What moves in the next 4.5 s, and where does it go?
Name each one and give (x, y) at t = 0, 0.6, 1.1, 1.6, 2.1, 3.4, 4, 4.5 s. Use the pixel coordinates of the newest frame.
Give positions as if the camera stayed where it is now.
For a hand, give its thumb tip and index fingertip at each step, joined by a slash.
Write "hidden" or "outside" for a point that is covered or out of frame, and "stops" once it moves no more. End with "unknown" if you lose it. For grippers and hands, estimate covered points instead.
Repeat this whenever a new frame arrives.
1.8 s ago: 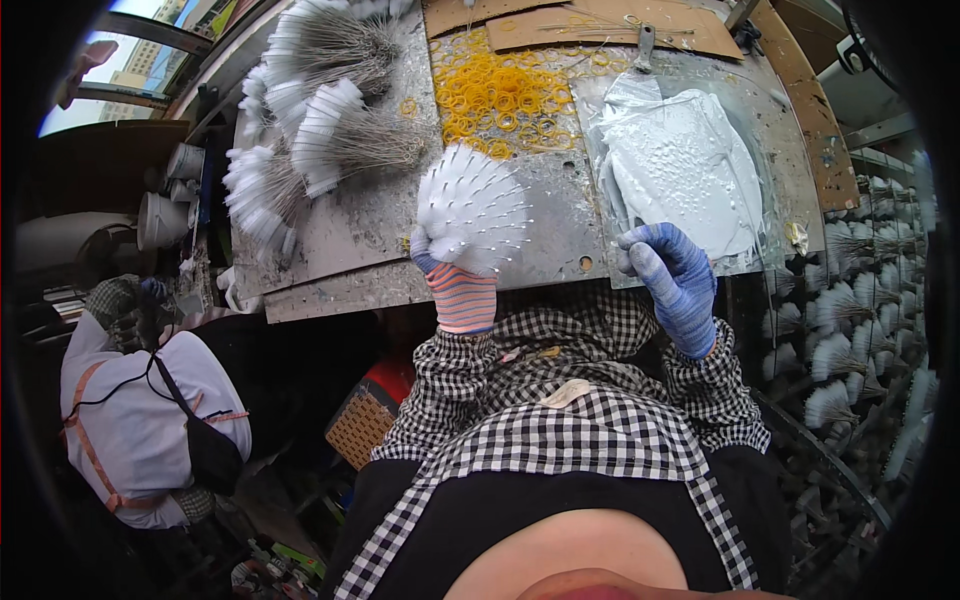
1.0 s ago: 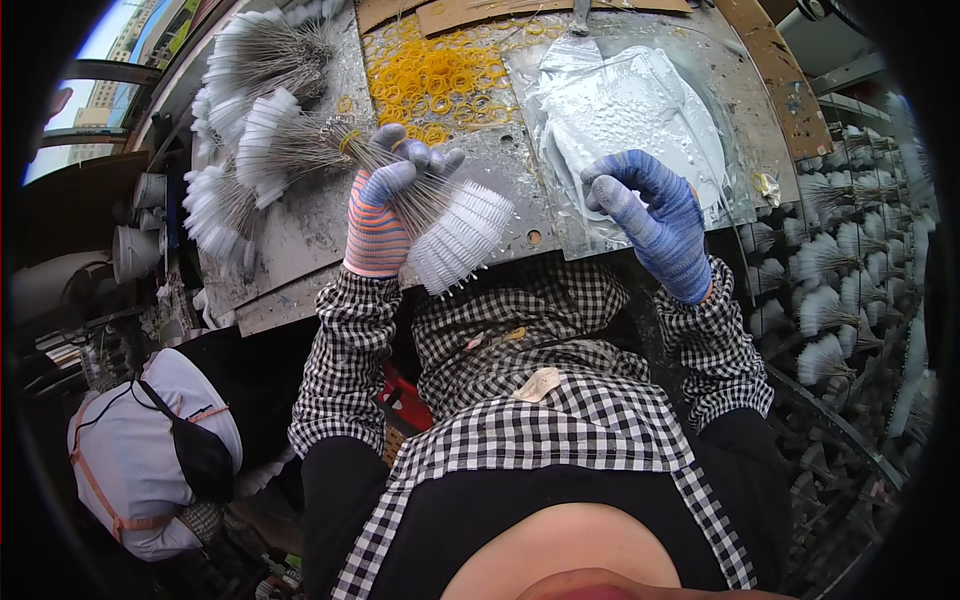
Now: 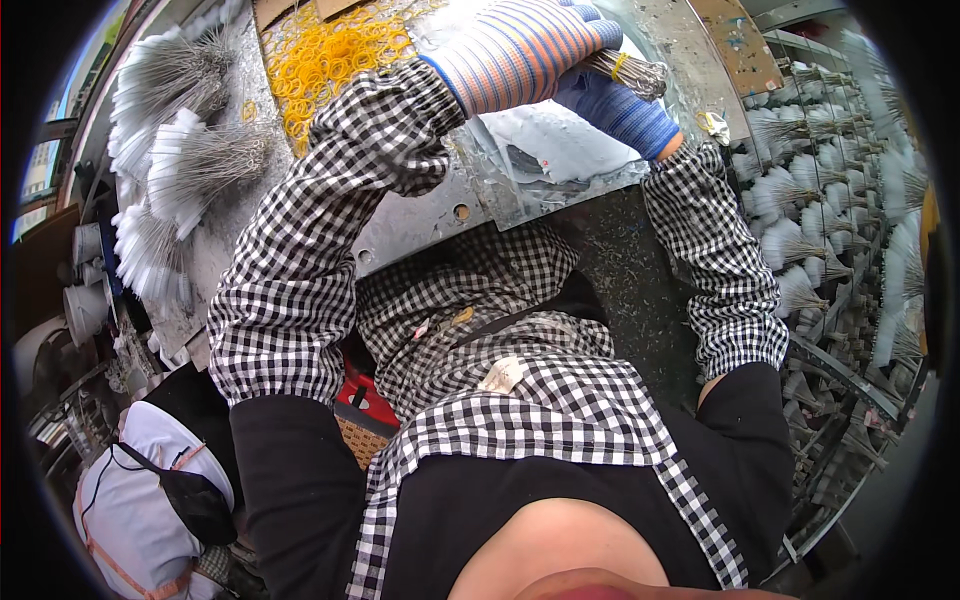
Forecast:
bundle of white wire brushes: (585, 63) (572, 69) (474, 164) (133, 184) (103, 184) outside outside hidden
bundle of white wire brushes: (202, 165) (202, 165) (202, 165) hidden hidden hidden (206, 169) (227, 253)
left hand: (584, 51)/(600, 43) (581, 52)/(595, 45) (414, 119)/(453, 113) (88, 136)/(93, 125) (62, 134)/(69, 132) unknown
right hand: (550, 89)/(552, 70) (565, 97)/(547, 73) outside unknown

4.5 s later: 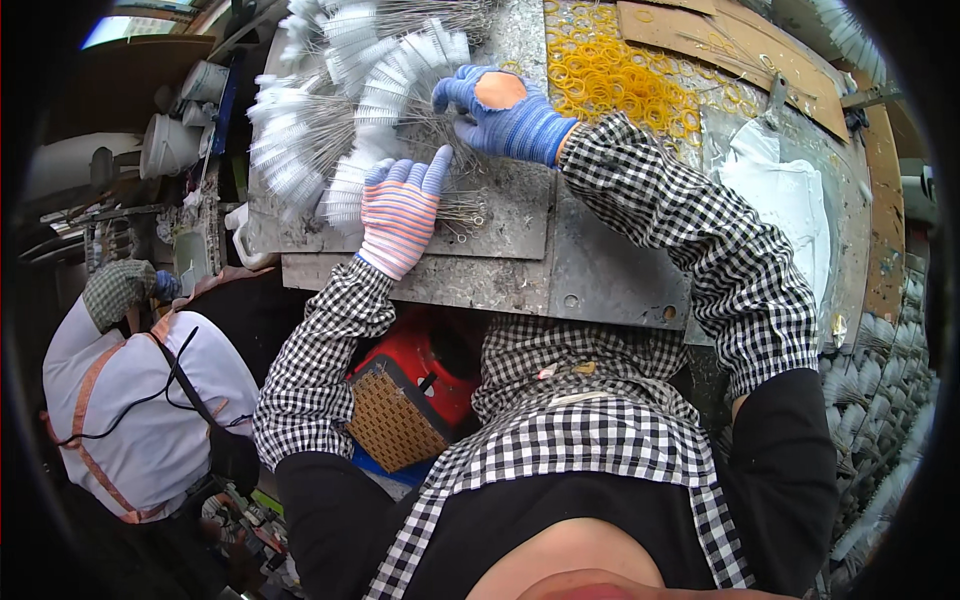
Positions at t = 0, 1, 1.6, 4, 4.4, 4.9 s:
bundle of white wire brushes: (398, 187) (312, 188) hidden (570, 216) hidden hidden
left hand: (432, 190)/(445, 155) (376, 185)/(362, 159) (662, 251)/(638, 187) (619, 202)/(586, 137) (637, 163)/(680, 163) (678, 225)/(705, 227)
right hand: (453, 121)/(444, 108) (455, 108)/(447, 86) (538, 323)/(509, 258) (573, 308)/(562, 216) (577, 223)/(586, 196) (591, 230)/(603, 202)

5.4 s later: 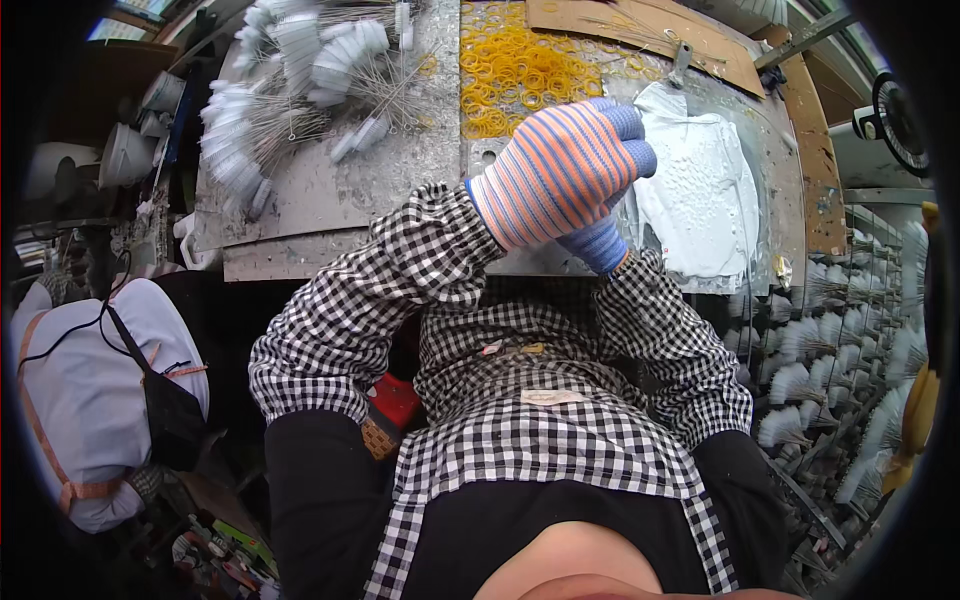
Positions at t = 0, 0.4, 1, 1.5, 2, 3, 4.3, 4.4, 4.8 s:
bundle of white wire brushes: hidden hidden hidden hidden hidden hidden (684, 167) (609, 156) (421, 140)
left hand: (617, 180)/(633, 168) (572, 195)/(590, 179) (633, 199)/(657, 198) (784, 178)/(789, 178) (765, 175)/(772, 172) (773, 187)/(775, 187) (711, 191)/(727, 158) (653, 181)/(677, 165) (481, 188)/(469, 187)
right hand: (518, 205)/(532, 169) (512, 218)/(520, 193) (553, 222)/(563, 198) (671, 183)/(685, 161) (665, 178)/(674, 158) (659, 184)/(679, 154) (603, 190)/(622, 129) (590, 187)/(600, 121) (545, 113)/(547, 104)

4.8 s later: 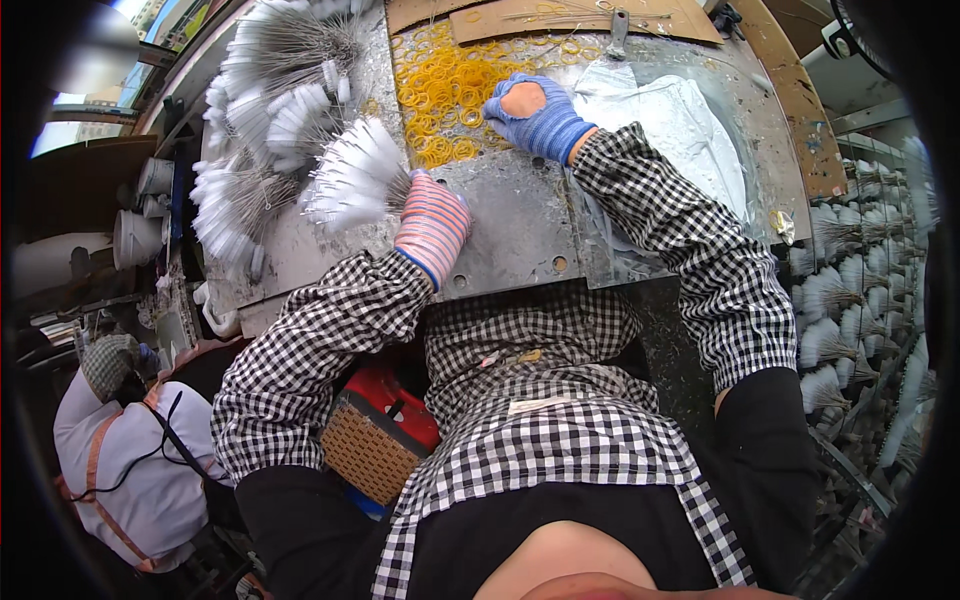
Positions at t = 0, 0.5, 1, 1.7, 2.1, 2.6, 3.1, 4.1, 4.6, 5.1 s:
bundle of white wire brushes: (382, 180) (399, 158) (410, 212) (480, 221) (526, 212) (493, 231) (477, 235) (448, 236) (459, 201) (490, 167)
yellow rubber band: (487, 115) (452, 113) (507, 101) hidden hidden hidden hidden (367, 258) (381, 136) (444, 78)
left hand: (449, 212)/(439, 212) (453, 133)/(444, 108) (461, 140)/(472, 150) (516, 163)/(511, 159) (519, 193)/(477, 152) (481, 250)/(500, 228) (466, 263)/(482, 244) (399, 232)/(421, 205) (442, 153)/(467, 152) (495, 118)/(506, 114)
right hand: (496, 122)/(498, 112) (463, 111)/(461, 112) (495, 133)/(465, 77) (469, 162)/(424, 108) (457, 203)/(431, 125) (648, 253)/(634, 242) (619, 268)/(606, 260) (609, 265)/(595, 260) (546, 263)/(533, 238) (543, 229)/(548, 210)

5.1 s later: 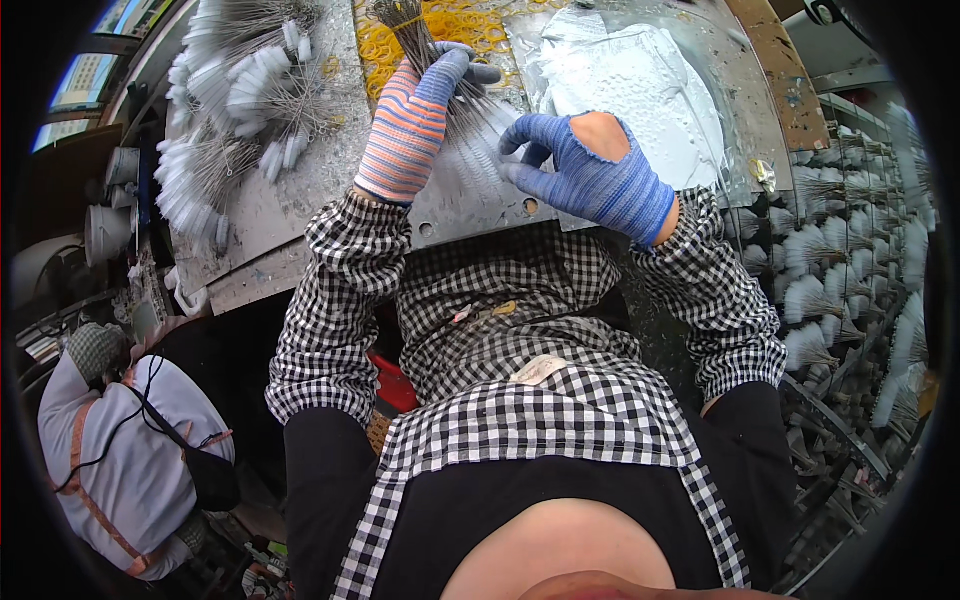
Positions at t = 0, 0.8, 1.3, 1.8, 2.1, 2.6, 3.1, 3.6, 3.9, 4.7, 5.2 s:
bundle of white wire brushes: (454, 108) (643, 89) (630, 87) (608, 67) (596, 66) (636, 69) (627, 82) (616, 77) (625, 55) (445, 161) (444, 145)
yellow rubber band: (405, 21) (680, 107) (665, 103) (670, 93) (674, 87) (679, 77) (674, 93) (663, 93) (638, 41) hidden hidden
left hand: (459, 56)/(470, 55) (653, 92)/(674, 78) (642, 96)/(661, 82) (651, 12)/outside outside (642, 73)/(666, 56) (635, 83)/(666, 66) (630, 85)/(657, 66) (626, 56)/(627, 19) (438, 189)/(456, 168) (411, 175)/(432, 145)
right hand: (513, 169)/(517, 150) (616, 107)/(615, 92) (608, 108)/(608, 92) (641, 68)/(648, 57) (614, 69)/(635, 54) (610, 94)/(618, 87) (613, 102)/(616, 88) (598, 104)/(608, 94) (614, 102)/(626, 87) (605, 238)/(607, 234) (595, 231)/(600, 225)

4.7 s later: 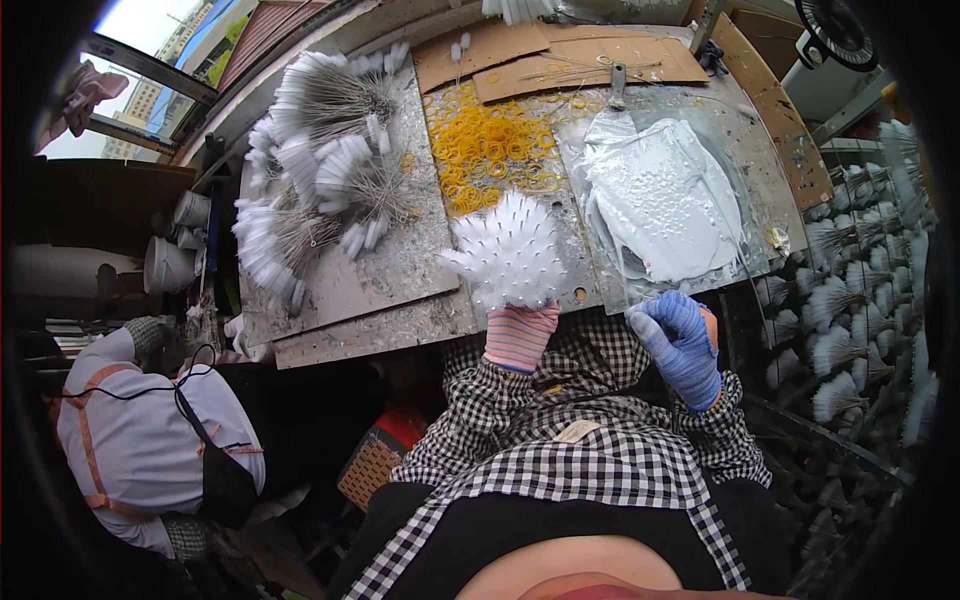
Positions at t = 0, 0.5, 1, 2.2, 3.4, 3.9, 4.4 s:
bundle of white wire brushes: (507, 255) (506, 241) (498, 244) (610, 162) (624, 138) (627, 173) (660, 185)
yellow rubber band: hidden hidden hidden (616, 88) hidden hidden (687, 188)
left hand: (500, 279)/(517, 262) (478, 266)/(496, 241) (435, 253)/(472, 219) (650, 136)/(642, 115) (653, 91)/(642, 68) (668, 103)/(662, 63) (675, 178)/(691, 174)
right hand: (638, 319)/(640, 315) (630, 313)/(634, 309) (625, 295)/(625, 292) (631, 206)/(638, 190) (637, 184)/(643, 171) (635, 168)/(650, 154) (640, 197)/(646, 178)

